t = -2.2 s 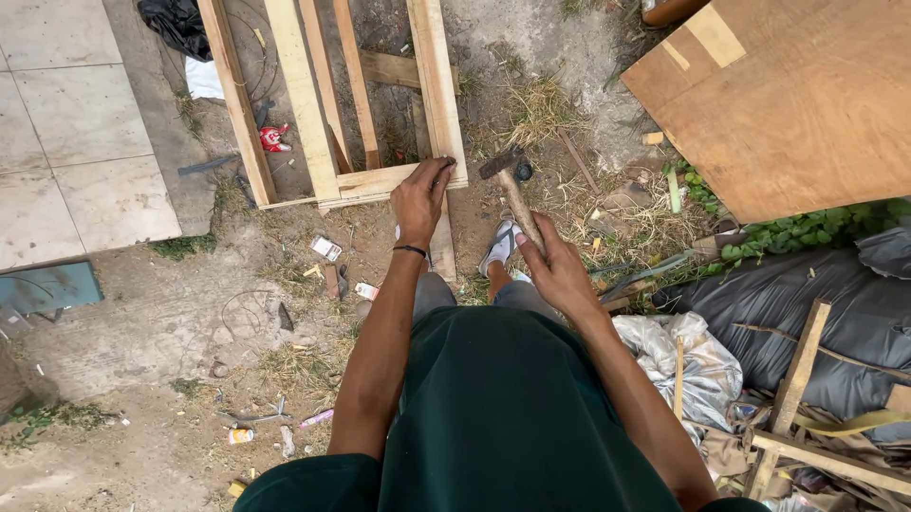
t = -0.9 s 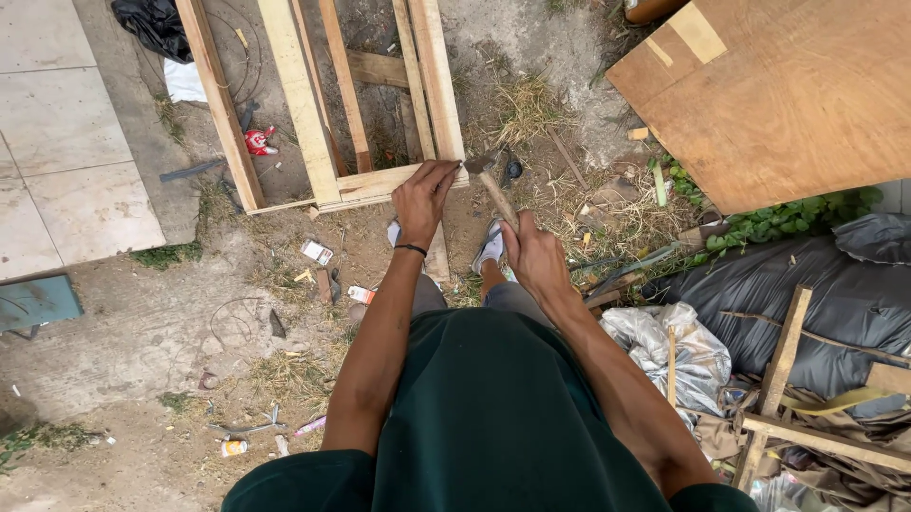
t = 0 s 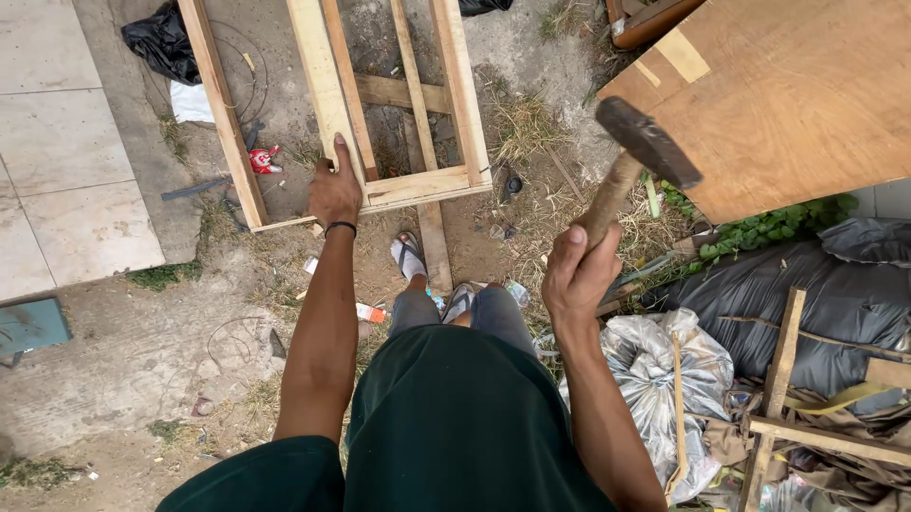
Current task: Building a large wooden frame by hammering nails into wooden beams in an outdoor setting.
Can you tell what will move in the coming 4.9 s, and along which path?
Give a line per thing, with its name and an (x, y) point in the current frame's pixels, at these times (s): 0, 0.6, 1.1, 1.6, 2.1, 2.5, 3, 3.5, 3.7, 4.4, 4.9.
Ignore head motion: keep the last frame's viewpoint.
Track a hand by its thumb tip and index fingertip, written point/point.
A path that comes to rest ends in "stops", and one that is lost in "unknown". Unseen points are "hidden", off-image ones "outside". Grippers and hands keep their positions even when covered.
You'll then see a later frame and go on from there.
hammer with wooden handle: (623, 174) (523, 181) (532, 235) (602, 193) (593, 138) (525, 216) (565, 202) (568, 177) (645, 246) (555, 185) (536, 323)
left hand: (339, 138)/(327, 163) (345, 134)/(336, 162) (342, 137)/(341, 172) (342, 138)/(342, 169) (340, 138)/(339, 169) (337, 128)/(330, 154) (347, 136)/(343, 166) (337, 130)/(338, 161) (345, 131)/(341, 160) (346, 135)/(342, 164) (357, 346)/(375, 347)
right hand: (562, 230)/(560, 231) (532, 229)/(533, 235) (532, 283)/(533, 285) (540, 243)/(537, 245) (572, 219)/(564, 221) (522, 259)/(521, 262) (542, 261)/(542, 251) (560, 245)/(553, 246) (555, 243)/(551, 241) (528, 237)/(530, 239) (545, 349)/(550, 361)

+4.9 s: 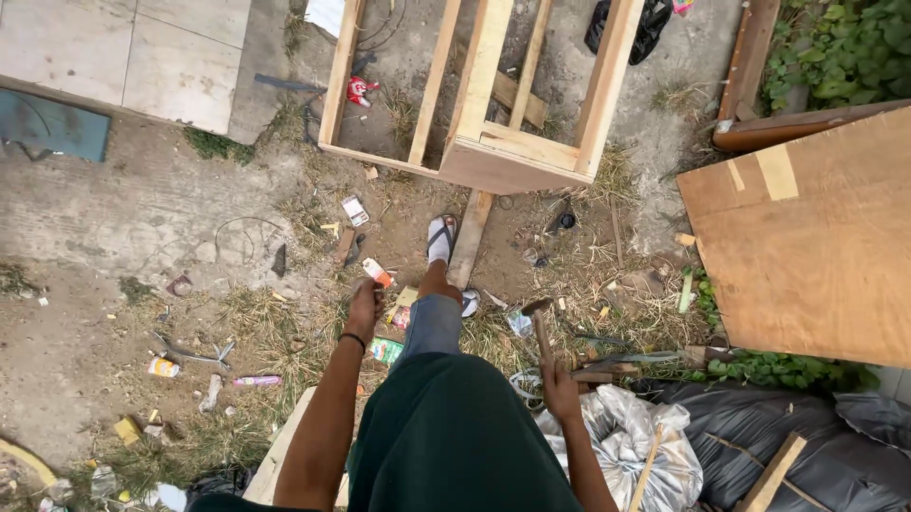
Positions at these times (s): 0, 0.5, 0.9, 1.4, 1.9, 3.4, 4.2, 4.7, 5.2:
hammer with wooden handle: (542, 333) (567, 349) (514, 282) (425, 274) (404, 292) hidden hidden (637, 402) (695, 388)
small bunch of metal nails: hidden hidden (435, 265) (376, 296) (350, 272) (431, 214) hidden hidden hidden
left hand: (366, 276)/(381, 286) (346, 318)/(353, 311) (429, 264)/(441, 276) (362, 293)/(381, 308) (345, 286)/(362, 285) (445, 209)/(434, 218) (553, 189)/(568, 129) (560, 184)/(556, 149) (595, 181)/(556, 153)
right hand: (541, 359)/(539, 376) (549, 380)/(550, 383) (469, 305)/(473, 305) (376, 292)/(379, 295) (353, 308)/(359, 314) (484, 418)/(481, 417) (559, 412)/(546, 411) (630, 408)/(617, 416) (691, 398)/(681, 403)

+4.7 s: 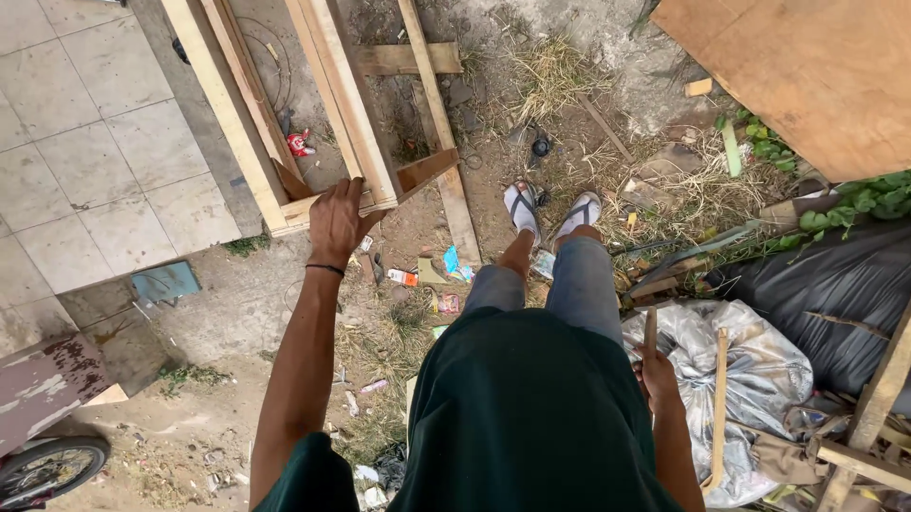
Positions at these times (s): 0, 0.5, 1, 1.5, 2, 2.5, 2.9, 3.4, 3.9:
hammer with wooden handle: (651, 334) (706, 303) (756, 283) (735, 276) (674, 192) (452, 326) (423, 284) (449, 53) outside
small bunch of metal nails: hidden hidden hidden hidden (474, 276) (497, 315) (460, 295) (478, 102) outside
left hand: (386, 213)/(359, 189) (403, 200)/(367, 188) (396, 197)/(366, 192) (405, 196)/(372, 192) (446, 249)/(470, 269) (447, 269)/(478, 259) (422, 240)/(456, 265) (450, 60)/(483, 56) outside
right hand: (639, 346)/(632, 354) (701, 318)/(693, 326) (745, 293)/(738, 303) (731, 290)/(725, 300) (672, 235)/(682, 242) (488, 363)/(432, 294) (444, 320)/(409, 274) (469, 106)/(448, 48) outside

